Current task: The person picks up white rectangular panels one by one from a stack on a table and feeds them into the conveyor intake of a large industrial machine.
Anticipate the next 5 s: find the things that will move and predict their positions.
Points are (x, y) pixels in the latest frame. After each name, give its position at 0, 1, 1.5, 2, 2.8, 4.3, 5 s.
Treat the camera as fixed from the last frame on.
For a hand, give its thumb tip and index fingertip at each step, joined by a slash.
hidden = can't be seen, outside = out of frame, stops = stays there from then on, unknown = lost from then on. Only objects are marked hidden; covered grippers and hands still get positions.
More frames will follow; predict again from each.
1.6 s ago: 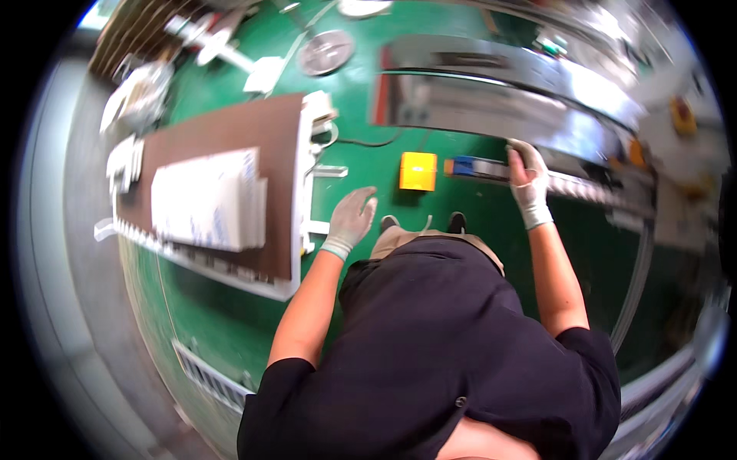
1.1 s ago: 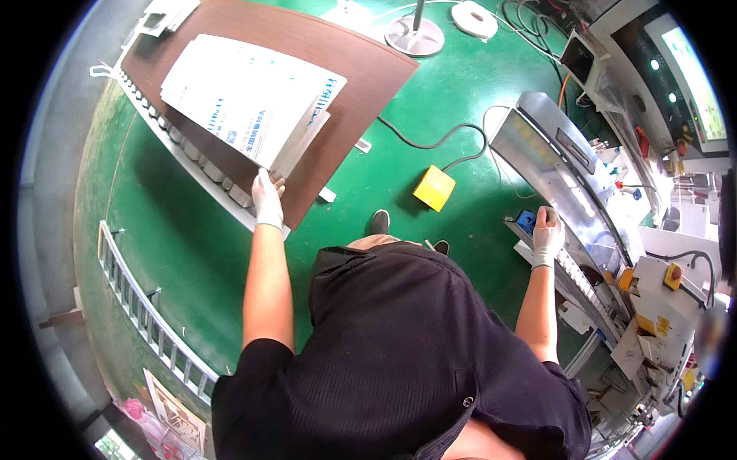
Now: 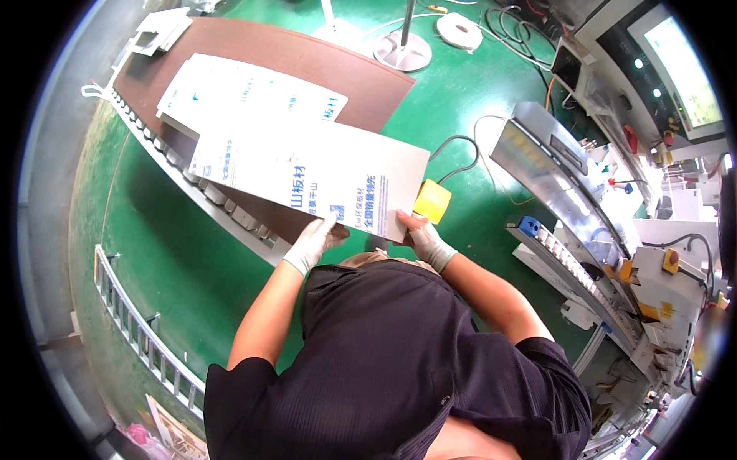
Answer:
white panel with blue print: (307, 171) (540, 208) (563, 220) (563, 221) (570, 238) (631, 298) (644, 341)
left hand: (331, 213)/(343, 219) (398, 157)/(407, 153) (419, 165)/(424, 163) (399, 162)/(381, 141) (401, 178)/(432, 139) (563, 242)/(580, 222) (536, 238)/(552, 221)
right hand: (399, 213)/(391, 218) (560, 280)/(556, 271) (552, 270)/(575, 276) (552, 267)/(567, 266) (563, 259)/(579, 260) (603, 305)/(607, 303) (584, 291)/(587, 288)

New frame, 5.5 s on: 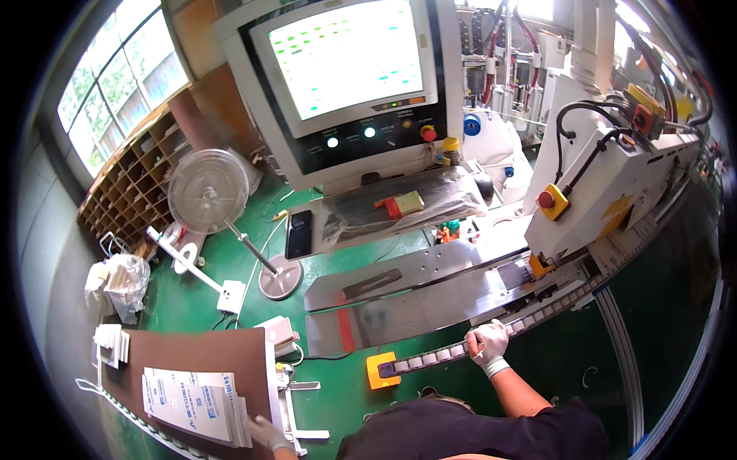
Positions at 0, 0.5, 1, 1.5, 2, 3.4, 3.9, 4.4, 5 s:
white panel with blue print: (184, 401) (184, 401) (188, 402) (195, 410) (223, 410) (380, 337) (407, 327) (458, 304) (501, 283)
left hand: (256, 418)/(246, 417) (225, 431)/(234, 431) (226, 432)/(238, 438) (265, 433)/(272, 433) (247, 428)/(258, 421) (303, 371)/(320, 371) (291, 392)/(278, 363) (341, 390)/(330, 346) (412, 333)/(414, 307)
right hand: (472, 335)/(476, 339) (420, 344)/(431, 351) (387, 347)/(401, 350) (271, 417)/(276, 413) (298, 413)/(302, 414) (434, 349)/(440, 335) (455, 338)/(458, 328) (506, 320)/(507, 312) (529, 300)/(529, 296)

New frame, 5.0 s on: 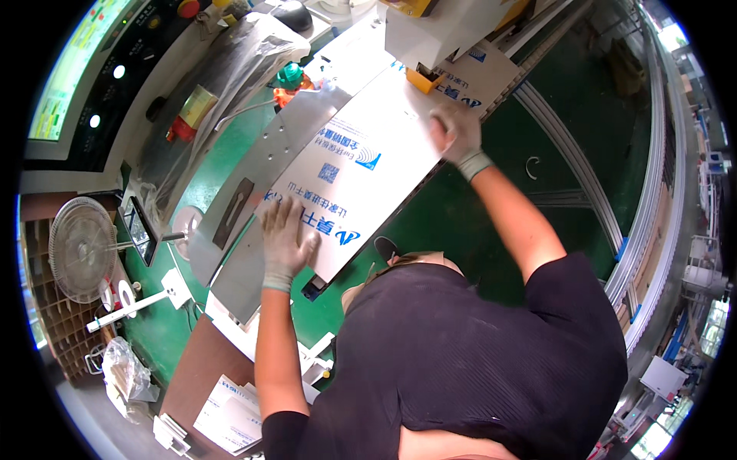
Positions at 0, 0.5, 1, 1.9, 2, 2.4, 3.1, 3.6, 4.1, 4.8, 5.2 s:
white panel with blue print: (386, 144) (397, 80) (430, 58) (533, 40) hidden hidden hidden hidden hidden hidden hidden
white panel with blue print: (229, 415) (229, 415) (229, 415) (229, 415) (229, 415) (237, 415) (236, 411) (243, 412) (271, 403) (280, 363) (271, 320)
left hand: (313, 232)/(296, 201) (338, 186)/(324, 153) (339, 184)/(325, 159) (299, 294)/(280, 275) (274, 332)/(256, 322) (282, 418)/(285, 423) (275, 424)/(280, 419) (285, 414)/(290, 407) (301, 398)/(315, 387) (276, 431)/(276, 418) (241, 401)/(243, 389)
right hand: (438, 120)/(436, 114) (424, 154)/(430, 157) (436, 132)/(443, 141) (347, 221)/(363, 221) (339, 230)/(355, 229) (341, 216)/(356, 213) (311, 237)/(328, 232) (295, 262)/(310, 254) (300, 387)/(303, 380) (298, 355)/(311, 348) (335, 283)/(342, 281)

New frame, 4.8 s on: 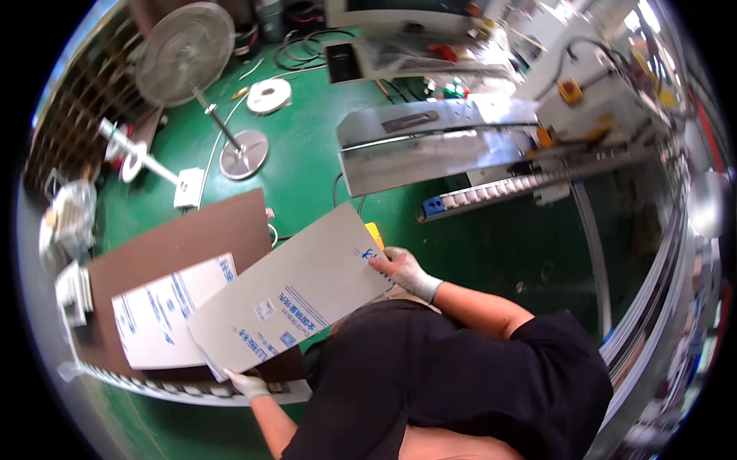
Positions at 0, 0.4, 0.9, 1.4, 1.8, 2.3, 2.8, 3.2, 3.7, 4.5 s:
white panel with blue print: (288, 293) (333, 235) (402, 187) (425, 174) (464, 170) (504, 161) (541, 147) (562, 149) hidden hidden
wide white panel with blue print: (167, 313) (167, 313) (167, 313) (167, 313) (167, 313) (167, 313) (167, 313) (167, 313) (167, 313) (189, 324)
left hand: (222, 367)/(229, 355) (231, 293)/(243, 283) (307, 233)/(321, 230) (326, 243)/(297, 211) (372, 193)/(368, 165) (438, 171)/(440, 142) (464, 163)/(454, 140) (464, 162)/(456, 140) (451, 195)/(450, 177) (248, 355)/(257, 350)
right hand: (372, 259)/(381, 265) (447, 212)/(443, 221) (479, 199)/(490, 188) (485, 184)/(488, 177) (517, 179)/(519, 176) (555, 165)/(555, 162) (525, 170)/(527, 175) (550, 168)/(552, 172) (513, 170)/(514, 177) (433, 191)/(440, 196)

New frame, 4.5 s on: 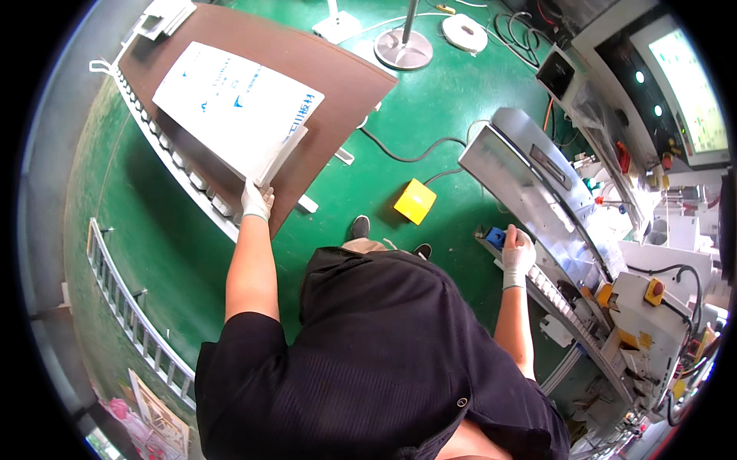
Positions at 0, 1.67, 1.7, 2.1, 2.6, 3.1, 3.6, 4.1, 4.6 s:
wide white panel with blue print: (234, 109) (368, 173) (370, 173) (355, 174) (356, 175) (338, 179) (286, 145) (268, 130) (243, 105)
left hand: (248, 176)/(259, 180) (245, 176)/(261, 175) (247, 175)/(264, 174) (253, 150)/(269, 152) (256, 141)/(269, 146) (257, 162)/(264, 178) (230, 166)/(241, 168) (271, 104)/(291, 88) (273, 78)/(291, 59)
right hand: (511, 227)/(509, 236) (492, 248)/(486, 250) (491, 252)/(487, 254) (460, 288)/(450, 288) (371, 231)/(373, 219) (371, 251)/(378, 234) (390, 276)/(400, 258) (311, 221)/(328, 199) (270, 172)/(291, 156)

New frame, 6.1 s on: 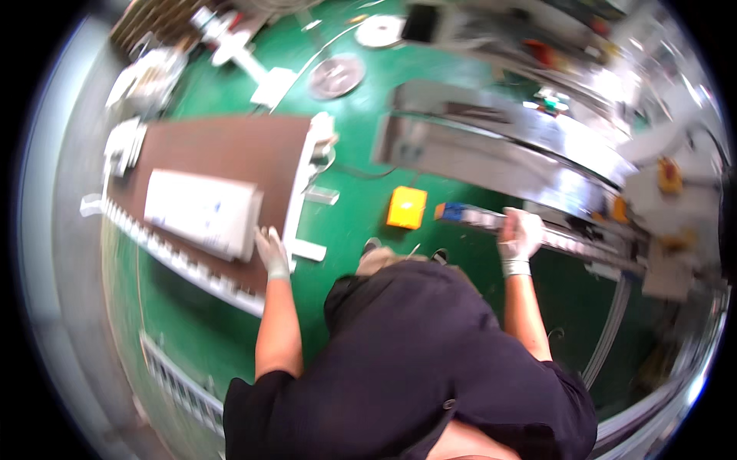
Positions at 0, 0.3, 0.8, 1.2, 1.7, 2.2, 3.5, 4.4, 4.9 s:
narrow white panel with blue print: (199, 210) (189, 209) (179, 209) (210, 243) (212, 199) (322, 182) (429, 170) (525, 199) (551, 213)
left hand: (271, 229)/(257, 226) (229, 259)/(238, 261) (219, 243)/(227, 256) (254, 283)/(267, 288) (260, 228)/(281, 220) (202, 224)/(215, 216) (272, 158)/(292, 161) (483, 162)/(477, 160) (504, 174)/(516, 157)
right hand: (508, 214)/(509, 213) (524, 210)/(522, 209) (467, 193)/(469, 194) (391, 215)/(393, 211) (299, 211)/(296, 212) (463, 170)/(453, 177) (509, 209)/(515, 202) (584, 223)/(585, 226) (571, 223)/(569, 231)

